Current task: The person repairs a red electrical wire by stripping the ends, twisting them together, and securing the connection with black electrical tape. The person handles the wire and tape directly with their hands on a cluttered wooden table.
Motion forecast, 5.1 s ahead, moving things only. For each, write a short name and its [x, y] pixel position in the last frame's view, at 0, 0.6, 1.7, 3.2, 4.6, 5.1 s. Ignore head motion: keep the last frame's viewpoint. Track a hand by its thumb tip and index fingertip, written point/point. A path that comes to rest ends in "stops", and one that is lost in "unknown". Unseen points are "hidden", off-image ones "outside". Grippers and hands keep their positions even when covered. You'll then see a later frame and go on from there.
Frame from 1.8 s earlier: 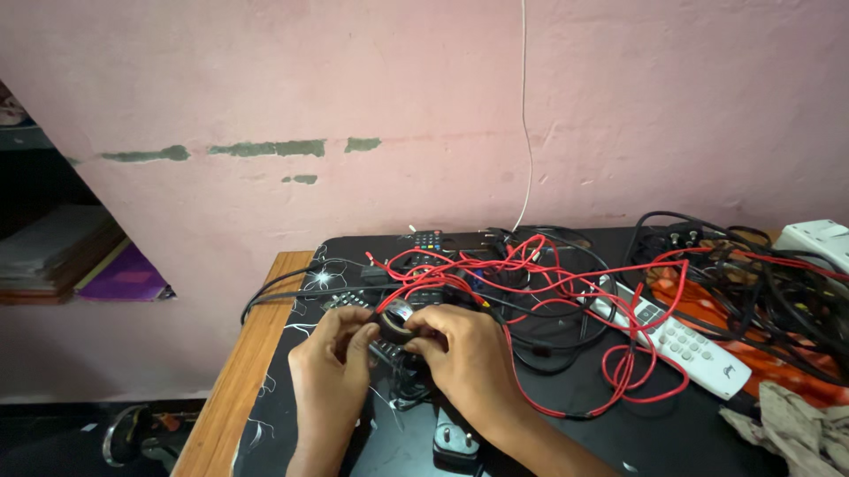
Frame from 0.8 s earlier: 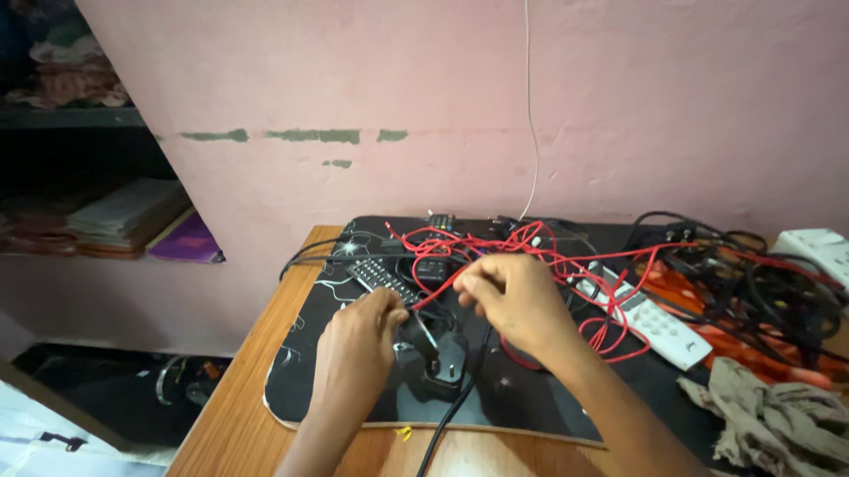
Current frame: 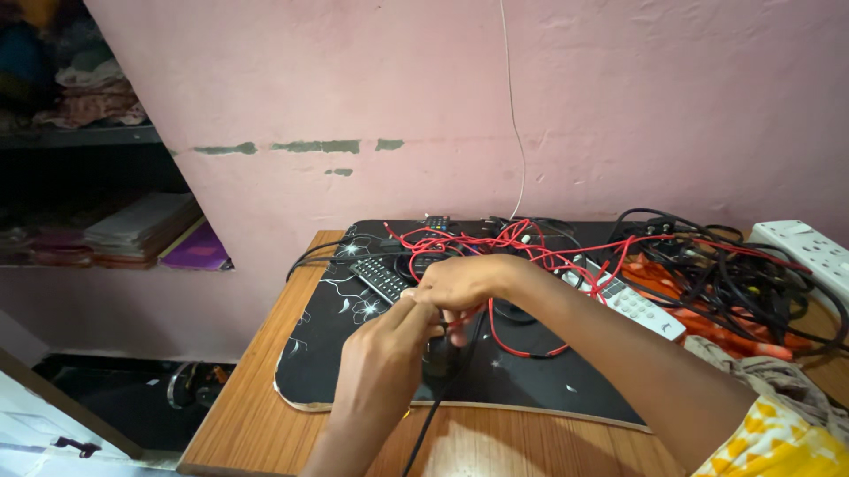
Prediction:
black electrical tape roll: [436, 342] [402, 292] [428, 339] [453, 342] [458, 305] [450, 308]
red electrical wire: [458, 318] [439, 311] [431, 300] [468, 300] [478, 316] [477, 300]
left hand: [432, 327]/[427, 324] [408, 323]/[409, 329] [401, 310]/[398, 326] [431, 317]/[440, 319] [462, 330]/[432, 298] [440, 329]/[443, 315]
right hand: [410, 298]/[441, 326] [407, 287]/[409, 274] [441, 330]/[433, 319] [456, 315]/[453, 307] [471, 334]/[472, 320] [502, 317]/[487, 312]

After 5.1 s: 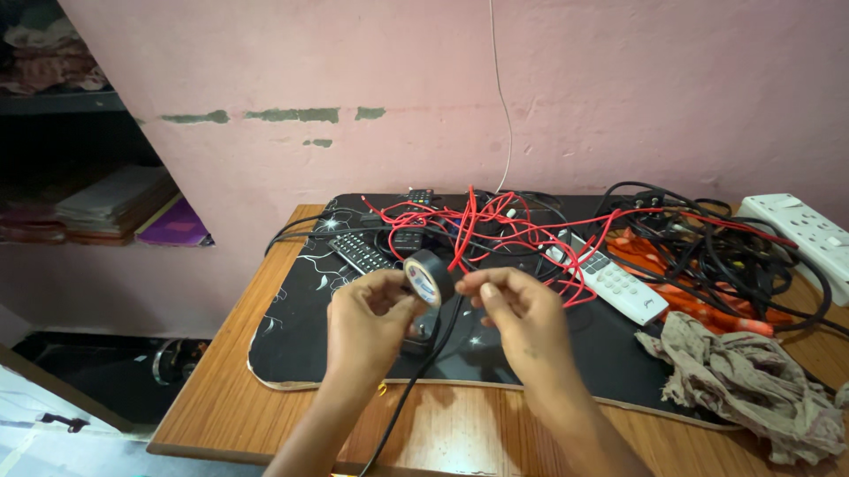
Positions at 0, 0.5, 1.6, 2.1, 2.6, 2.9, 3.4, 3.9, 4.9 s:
black electrical tape roll: [427, 277] [454, 294] [490, 326] [490, 309] [494, 302] [498, 298] [487, 313] [477, 294] [501, 308]
red electrical wire: [456, 269] [472, 268] [453, 297] [461, 282] [467, 270] [480, 280] [491, 273] [524, 286] [531, 289]
left hand: [416, 299]/[420, 284] [417, 296]/[427, 281] [457, 306]/[466, 307] [465, 295]/[468, 290] [468, 275]/[471, 273] [488, 287]/[486, 285] [486, 287]/[494, 265] [497, 309]/[485, 257] [523, 334]/[524, 290]
right hand: [481, 287]/[466, 282] [457, 308]/[462, 280] [489, 345]/[501, 331] [498, 328]/[506, 303] [476, 319]/[490, 308] [482, 315]/[491, 312] [487, 322]/[486, 300] [513, 294]/[491, 298] [507, 306]/[507, 301]

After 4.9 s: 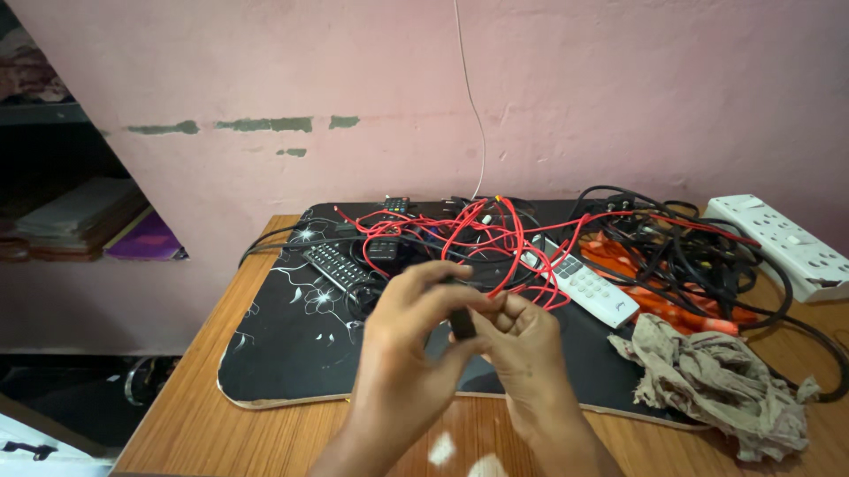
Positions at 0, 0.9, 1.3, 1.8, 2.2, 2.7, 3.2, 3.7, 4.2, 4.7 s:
black electrical tape roll: [458, 315] [479, 346] [491, 348] [494, 346] [510, 363] [512, 352] [510, 346] [508, 345] [508, 345] [509, 360]
red electrical wire: [496, 291] [473, 312] [469, 311] [464, 318] [484, 337] [492, 334] [494, 329] [488, 333] [493, 336] [486, 345]
left hand: [481, 341]/[480, 296] [455, 323]/[453, 321] [468, 322]/[466, 320] [466, 332]/[463, 322] [485, 352]/[481, 341] [488, 352]/[489, 351] [492, 347]/[485, 342] [490, 349]/[478, 347] [493, 353]/[479, 352] [492, 356]/[478, 360]
right hand: [472, 310]/[473, 305] [498, 322]/[486, 331] [474, 349]/[478, 325] [473, 350]/[477, 327] [491, 361]/[491, 341] [492, 357]/[498, 340] [497, 359]/[498, 340] [494, 356]/[495, 336] [494, 354]/[496, 340] [488, 362]/[495, 349]

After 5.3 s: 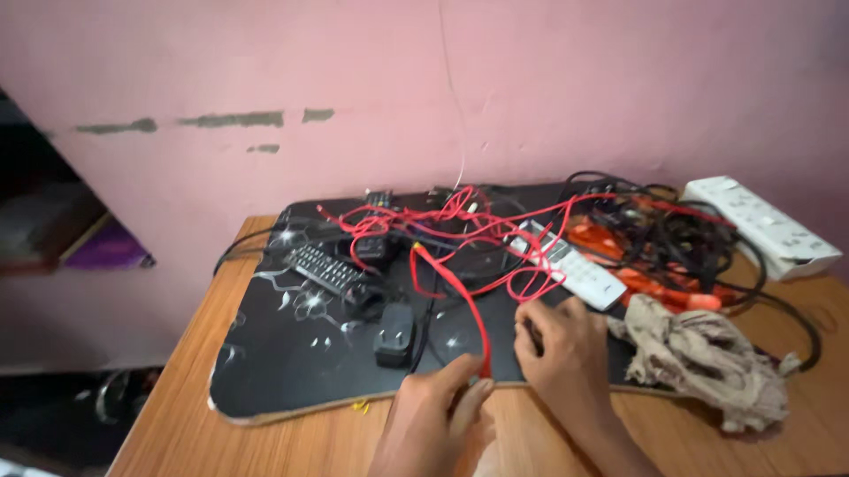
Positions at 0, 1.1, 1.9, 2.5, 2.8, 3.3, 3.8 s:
black electrical tape roll: [533, 338] hidden [825, 391] stops
red electrical wire: [486, 366] [491, 328] [441, 364] stops
left hand: [481, 386]/[474, 377] [452, 380]/[475, 323] [450, 404]/[432, 361] [439, 366]/[451, 385] [438, 378]/[436, 374] [429, 371]/[424, 382] [443, 383]/[441, 387]
right hand: [517, 325]/[518, 312] [790, 330]/[802, 321] [442, 345]/[448, 360] [448, 348]/[452, 359] [445, 349]/[453, 363] [443, 350]/[450, 361] [441, 355]/[447, 363]

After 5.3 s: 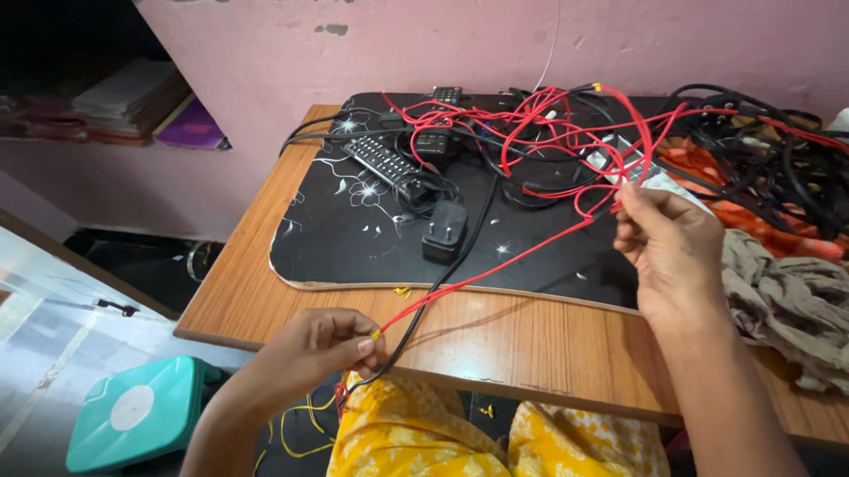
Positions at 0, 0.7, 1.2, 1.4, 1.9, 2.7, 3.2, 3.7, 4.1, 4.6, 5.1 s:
red electrical wire: [531, 249] [525, 241] [518, 270] [517, 275] [520, 278] [517, 277] [511, 273] [514, 276] [498, 265] [505, 264] [503, 272]
left hand: [371, 345]/[378, 353] [464, 281]/[481, 287] [491, 306]/[500, 292] [495, 306]/[501, 294] [498, 307]/[498, 300] [493, 308]/[494, 294] [493, 303]/[492, 295] [495, 312]/[502, 297] [482, 298]/[486, 295] [487, 300]/[488, 298] [483, 301]/[491, 309]
right hand: [630, 191]/[628, 200] [554, 259]/[560, 263] [506, 300]/[501, 300] [506, 292]/[505, 300] [509, 297]/[509, 303] [508, 298]/[515, 302] [511, 295]/[513, 299] [510, 302]/[516, 307] [513, 299]/[510, 300] [503, 287]/[505, 295] [502, 296]/[502, 299]

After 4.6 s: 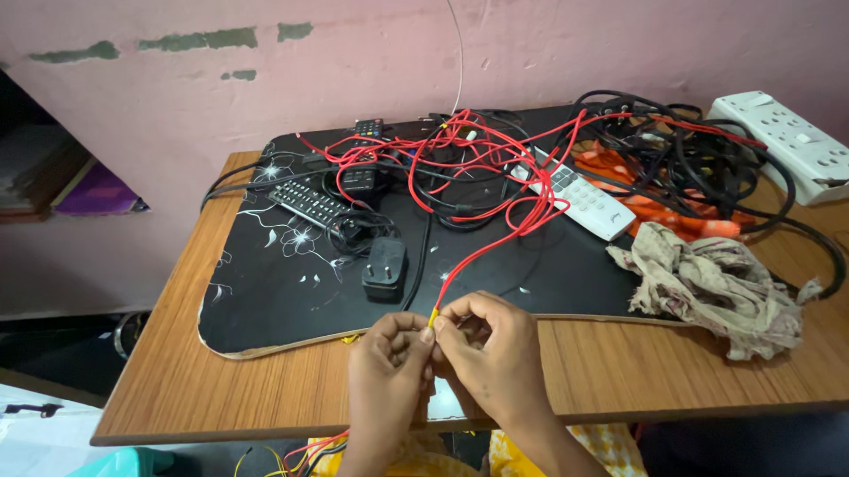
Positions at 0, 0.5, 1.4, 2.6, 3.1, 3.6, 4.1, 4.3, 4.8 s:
red electrical wire: [440, 295] [439, 304] [435, 308] [434, 309] [425, 315] [424, 312] [428, 319] [434, 322] [431, 314]
left hand: [430, 334]/[431, 331] [426, 338]/[435, 343] [407, 338]/[418, 344] [421, 352]/[425, 321] [416, 353]/[413, 331] [402, 347]/[395, 332] [389, 340]/[401, 351] [393, 344]/[404, 363] [405, 346]/[414, 338]
right hand: [441, 321]/[445, 328] [442, 329]/[443, 332] [433, 335]/[435, 336] [427, 333]/[436, 354] [434, 325]/[433, 319] [426, 344]/[425, 330] [420, 343]/[423, 343] [431, 326]/[427, 326] [418, 309]/[419, 306]

